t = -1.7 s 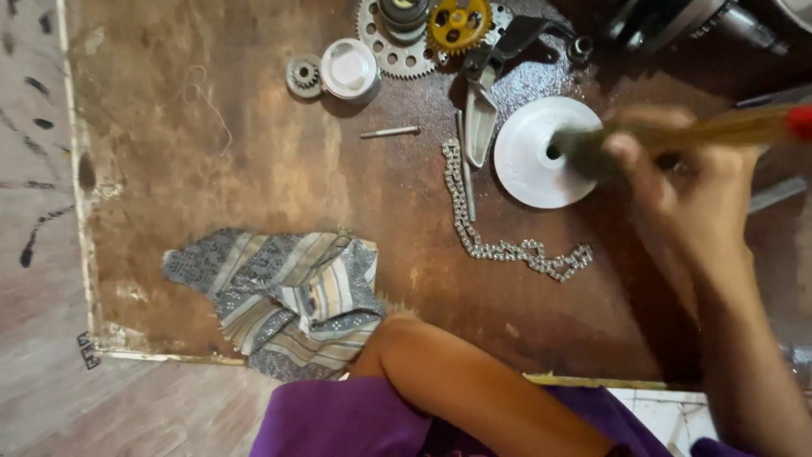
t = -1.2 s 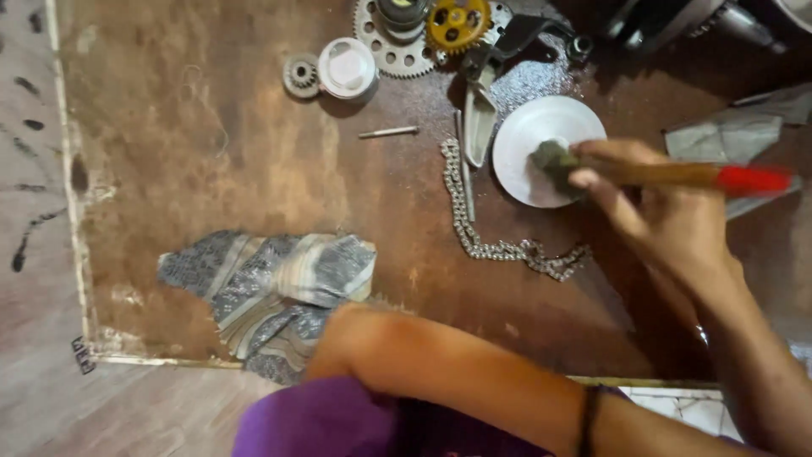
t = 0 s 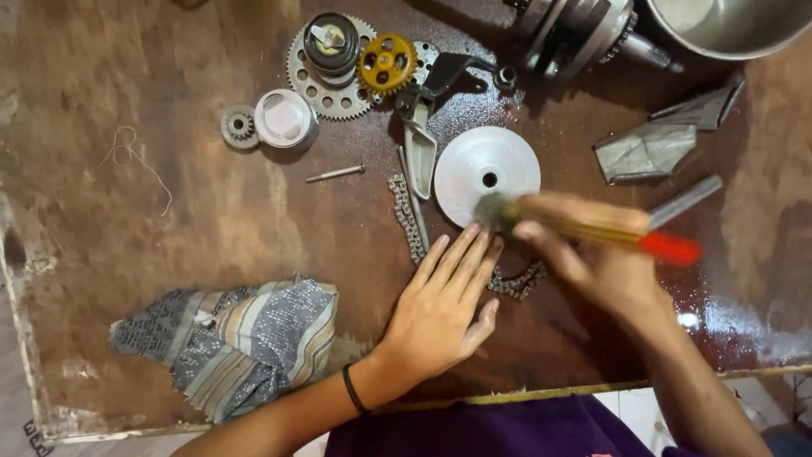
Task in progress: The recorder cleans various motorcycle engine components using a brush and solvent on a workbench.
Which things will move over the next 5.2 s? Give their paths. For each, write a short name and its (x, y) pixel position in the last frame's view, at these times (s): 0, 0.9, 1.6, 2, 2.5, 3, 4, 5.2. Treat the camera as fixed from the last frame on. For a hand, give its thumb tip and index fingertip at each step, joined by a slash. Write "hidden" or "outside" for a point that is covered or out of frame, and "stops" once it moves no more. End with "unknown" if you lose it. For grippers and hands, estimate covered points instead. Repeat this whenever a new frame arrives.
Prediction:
wooden paintbrush with red tip: (586, 228) (597, 226) (632, 176) (581, 220) (671, 196) (550, 222) (667, 175) (559, 257)
round silver pulley disc: (488, 179) (488, 179) (488, 179) (488, 179) (488, 179) (495, 157) (520, 159) (514, 164)
left hand: (494, 305)/(493, 244) (486, 293)/(477, 277) (484, 280)/(467, 263) (484, 282)/(466, 269) (465, 237)/(476, 187) (452, 197)/(513, 115) (507, 229)/(497, 111) (475, 193)/(547, 127)
right hand: (536, 207)/(539, 185) (533, 210)/(537, 189) (549, 193)/(550, 173) (534, 206)/(537, 178) (570, 196)/(575, 168) (517, 205)/(526, 182) (579, 187)/(588, 159) (523, 227)/(537, 199)

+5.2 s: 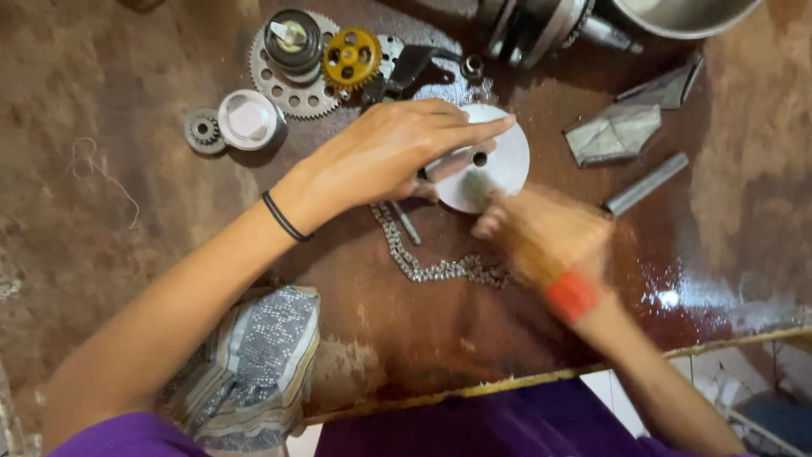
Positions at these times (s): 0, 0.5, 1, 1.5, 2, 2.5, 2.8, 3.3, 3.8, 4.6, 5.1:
wooden paintbrush with red tip: (530, 248) (572, 192) (610, 140) (504, 114) (477, 129) (480, 105) (515, 56) (498, 68) (489, 78) (504, 86) (493, 130)
left hand: (443, 190)/(505, 119) (444, 204)/(501, 85) (500, 308)/(500, 225) (530, 304)/(492, 222) (533, 303)/(499, 221) (534, 301)/(505, 219) (531, 301)/(504, 219) stops
right hand: (493, 220)/(504, 192) (499, 197)/(511, 176) (540, 148)/(550, 126) (478, 154)/(476, 136) (447, 155)/(456, 141) (467, 130)/(469, 117) (470, 116)/(473, 103) (463, 120)/(467, 106) (447, 134)/(456, 127) (459, 122)/(470, 120) (468, 129)/(477, 120)

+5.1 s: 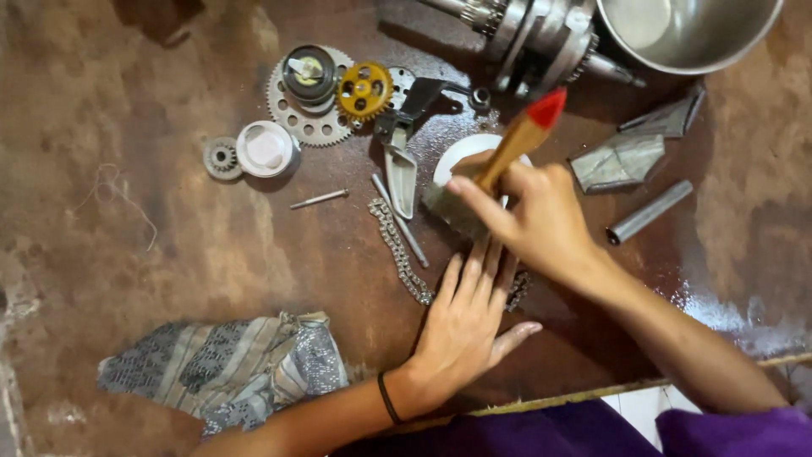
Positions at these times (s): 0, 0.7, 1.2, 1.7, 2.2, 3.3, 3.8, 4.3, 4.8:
wooden paintbrush with red tip: (499, 161) (529, 95) (533, 97) (502, 111) (484, 168) (478, 174) (502, 116) (536, 128) (506, 196)
right hand: (474, 161)/(483, 151) (479, 137)/(484, 129) (487, 144)/(492, 131) (469, 159)/(468, 149) (478, 188)/(470, 168) (489, 171)/(481, 143) (478, 150)/(478, 132) (489, 171)/(492, 156) (485, 195)/(481, 177)

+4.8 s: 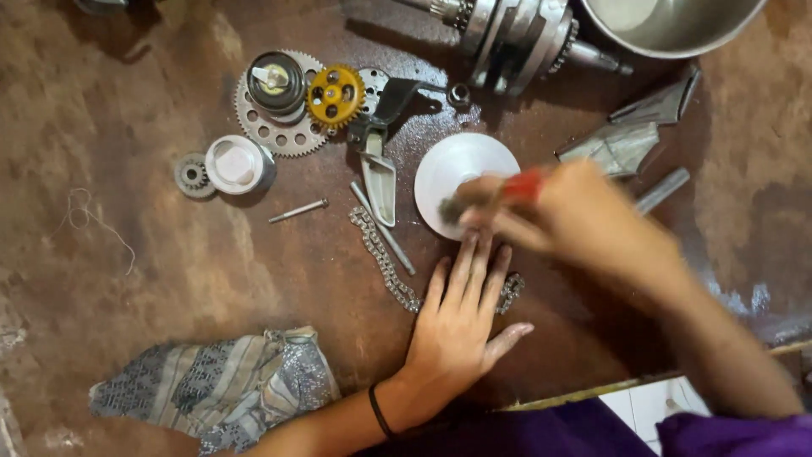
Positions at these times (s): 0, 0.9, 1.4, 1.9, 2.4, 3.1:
wooden paintbrush with red tip: (492, 198) (462, 188) (438, 171) (469, 161) (481, 260) (581, 228)
left hand: (531, 328)/(502, 250) (530, 331)/(501, 252) (530, 332)/(501, 252) (529, 331)/(499, 252) (495, 335)/(474, 276) (444, 226)/(444, 191)
right hand: (470, 198)/(466, 178) (455, 187)/(457, 173) (436, 184)/(441, 168) (461, 198)/(449, 177) (479, 223)/(451, 214) (512, 223)/(513, 201)

